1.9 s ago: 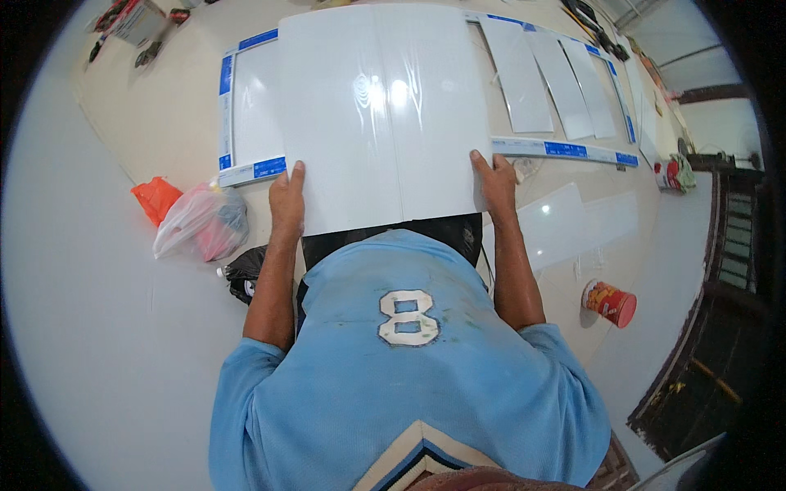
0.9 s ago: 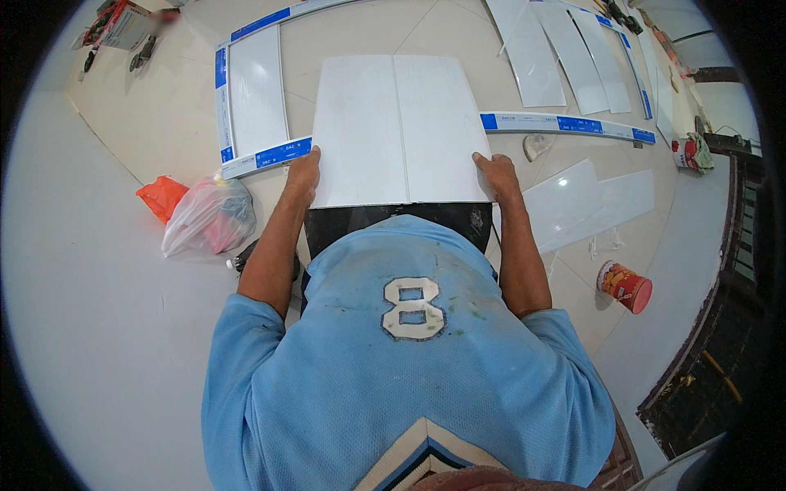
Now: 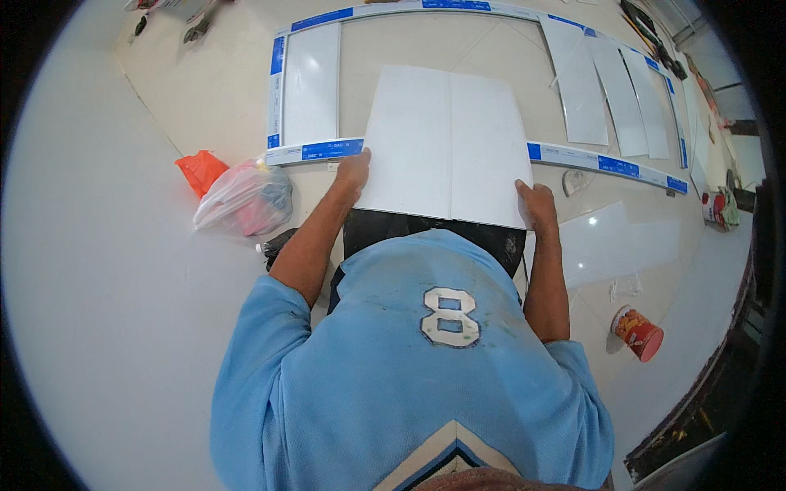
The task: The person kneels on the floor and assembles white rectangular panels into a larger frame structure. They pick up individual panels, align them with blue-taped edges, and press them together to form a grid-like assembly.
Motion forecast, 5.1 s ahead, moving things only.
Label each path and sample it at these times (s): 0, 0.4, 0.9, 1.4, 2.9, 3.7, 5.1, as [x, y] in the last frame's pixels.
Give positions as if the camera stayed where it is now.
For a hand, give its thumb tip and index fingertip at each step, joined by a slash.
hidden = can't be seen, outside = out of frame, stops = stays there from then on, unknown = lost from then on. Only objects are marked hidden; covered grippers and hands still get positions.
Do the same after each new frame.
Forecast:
white rectangular panel: [408, 140] [419, 138] [422, 132] [438, 122] [460, 59] [459, 72] [457, 60]
white rectangular panel: [488, 149] [493, 151] [504, 147] [516, 140] [516, 85] [513, 97] [513, 79]
left hand: [367, 148]/[363, 157] [362, 150]/[364, 156] [351, 141]/[355, 152] [349, 127]/[356, 137] [404, 109]/[405, 130] stops
right hand: [517, 181]/[521, 193] [511, 182]/[523, 193] [511, 176]/[522, 182] [518, 173]/[527, 179] [535, 139]/[546, 156] stops

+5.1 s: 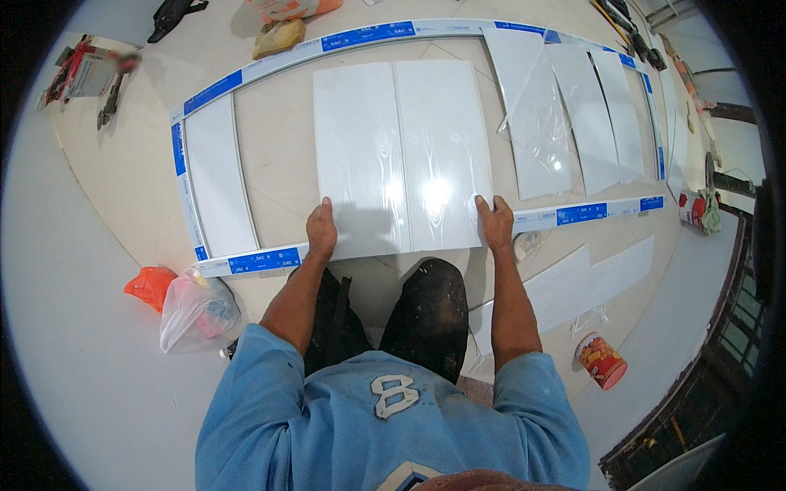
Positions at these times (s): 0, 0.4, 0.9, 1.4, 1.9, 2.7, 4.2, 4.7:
white rectangular panel: [360, 157] [363, 157] [365, 167] [335, 166] stops
white rectangular panel: [547, 292] [547, 292] [547, 292] [547, 292] [537, 306] [534, 307] [395, 172] [385, 166]
left hand: [325, 199]/[331, 215] [331, 198]/[333, 214] [333, 204]/[327, 211] [283, 220]/[282, 214] [278, 237]/[277, 233] [289, 255]/[284, 243] [336, 133]/[324, 122] [348, 85]/[342, 70]
right hand: [478, 197]/[492, 212] [479, 194]/[493, 205] [471, 196]/[492, 193] [504, 315]/[520, 328] [485, 319]/[497, 337] [478, 312]/[489, 333] [439, 217]/[450, 231] [427, 209]/[439, 223]

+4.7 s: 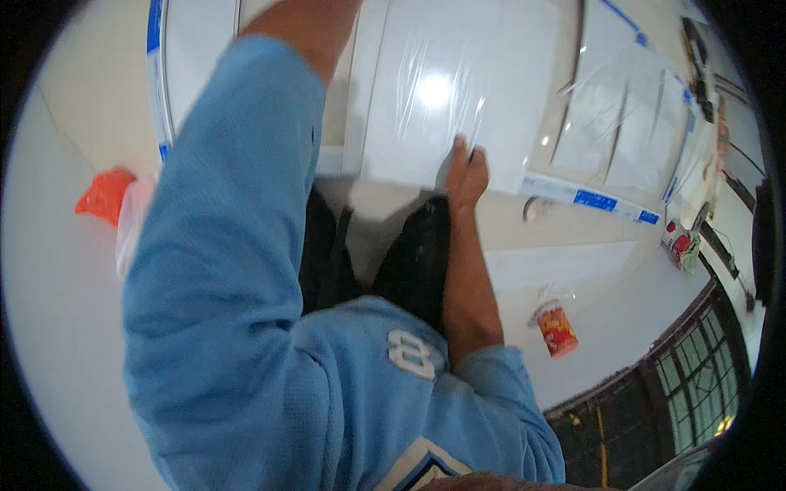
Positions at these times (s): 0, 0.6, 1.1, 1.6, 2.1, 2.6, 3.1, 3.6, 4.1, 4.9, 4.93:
white rectangular panel: [430, 80] [427, 86] [435, 59] [442, 63] [421, 79] [432, 84] [425, 75] [426, 73] [508, 77] [542, 68] [542, 66]
left hand: outside outside outside outside outside outside outside outside outside [457, 101]/[448, 73] [453, 101]/[443, 75]
right hand: [459, 142]/[465, 158] [454, 142]/[482, 148] [403, 176]/[393, 179] [400, 175]/[390, 176] [394, 182]/[384, 182] [404, 180]/[399, 179] [399, 176]/[391, 177] [429, 176]/[416, 178] [528, 184]/[519, 175] [568, 150]/[553, 151] [568, 151]/[555, 154]

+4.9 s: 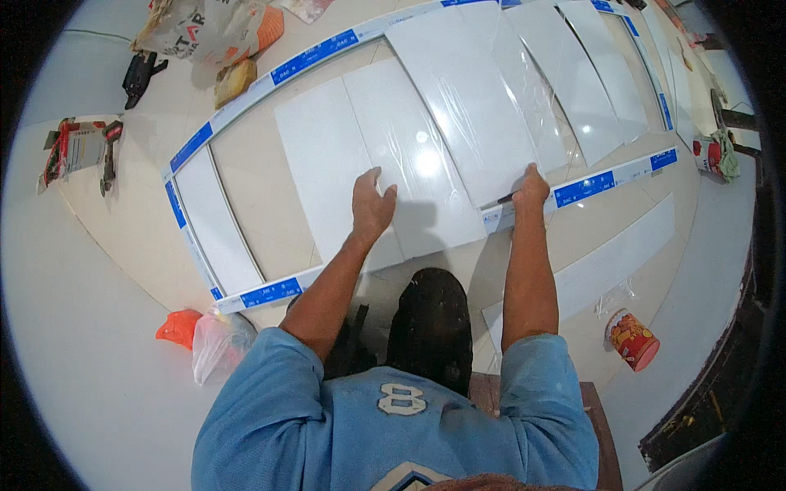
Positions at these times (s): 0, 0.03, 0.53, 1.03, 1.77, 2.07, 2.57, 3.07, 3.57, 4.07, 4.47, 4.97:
white rectangular panel: [325, 166] [325, 166] [335, 180] [312, 197] [300, 191] [283, 191] stops
white rectangular panel: [411, 160] [411, 160] [410, 162] [384, 161] [365, 158] stops
clear plastic film: [540, 117] [540, 117] [540, 117] [540, 117] [527, 102] [526, 90] [594, 228] [523, 346] [535, 337] [577, 359] stops
left hand: [392, 187]/[375, 169] [389, 188]/[373, 172] [313, 205]/[299, 206] [280, 220]/[283, 221] [268, 223]/[271, 224] [263, 229]/[264, 229] [269, 242]/[261, 239] [254, 259]/[243, 251] [255, 310]/[246, 301] [306, 312]/[301, 300] [409, 227]/[405, 210] [441, 149]/[426, 150]
right hand: [533, 159]/[526, 169] [533, 160]/[529, 171] [463, 200]/[479, 197] [424, 197]/[439, 194] [513, 141]/[534, 141] [529, 126]/[535, 131] [608, 286]/[612, 286] [532, 361]/[532, 364] [561, 340]/[556, 345] [552, 316]/[568, 318] [528, 224]/[538, 213] [494, 163]/[513, 150]

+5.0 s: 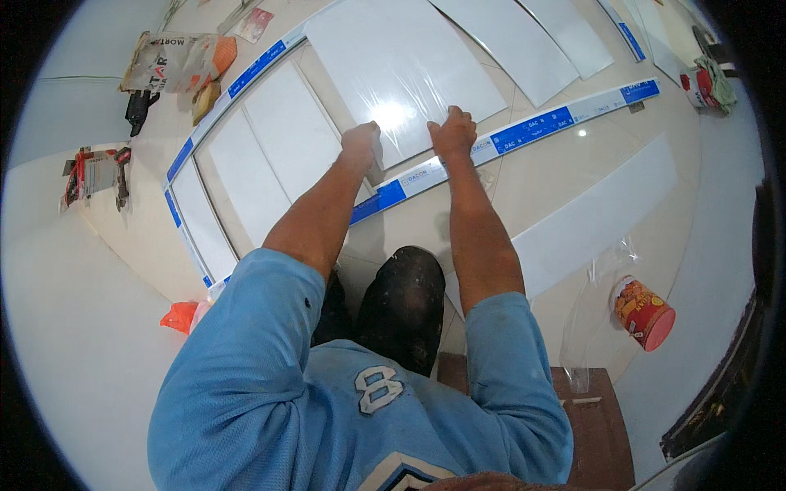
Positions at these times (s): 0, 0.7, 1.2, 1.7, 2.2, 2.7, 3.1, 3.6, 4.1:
white rectangular panel: [383, 80] [331, 125] [280, 184] [249, 213] [253, 204] [269, 212] [271, 218] [289, 192] [291, 147]
clear plastic film: hidden hidden hidden [225, 282] [220, 309] [243, 275] [260, 290] [282, 313] [502, 315]
left hand: [374, 123]/[366, 128] [326, 182]/[325, 168] [290, 247]/[286, 228] [265, 271]/[260, 250] [272, 279]/[265, 258] [263, 291]/[265, 276] [263, 297]/[269, 283] [274, 258]/[274, 235] [285, 206]/[281, 189]
right hand: [431, 126]/[450, 110] [407, 170]/[417, 169] [358, 222]/[367, 218] [328, 259]/[337, 257] [257, 312]/[256, 297] [233, 347]/[237, 337] [249, 329]/[260, 315] [314, 325]/[318, 303] [540, 311]/[545, 311]

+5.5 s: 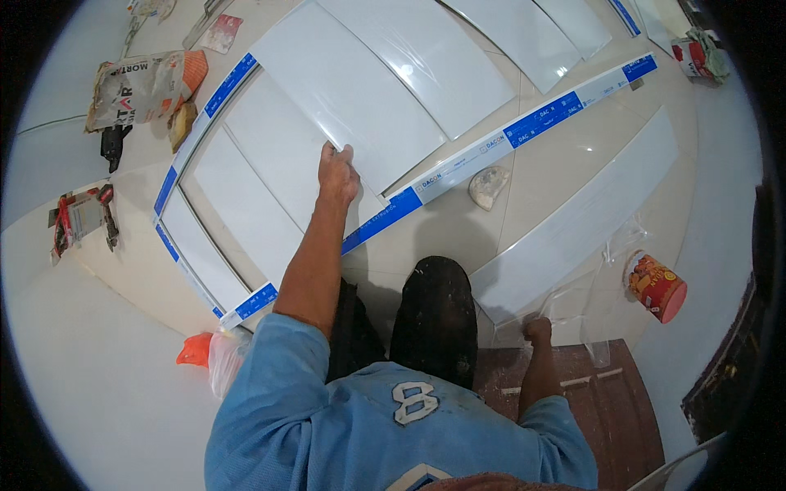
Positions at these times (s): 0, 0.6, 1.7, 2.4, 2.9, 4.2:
white rectangular panel: [350, 96] [347, 94] [371, 95] [369, 94] [369, 101] [336, 116]
clear plastic film: [540, 325] [538, 324] [498, 333] [498, 333] [498, 333] hidden
left hand: [349, 145]/[345, 136] [345, 139]/[346, 136] [365, 182]/[347, 168] [366, 233]/[340, 197] [361, 239]/[335, 201] [443, 245]/[432, 223]
right hand: [525, 336]/[529, 337] [524, 326]/[527, 326] [418, 107]/[436, 108] [421, 108]/[438, 109] [410, 112]/[436, 110] [559, 139]/[584, 133]

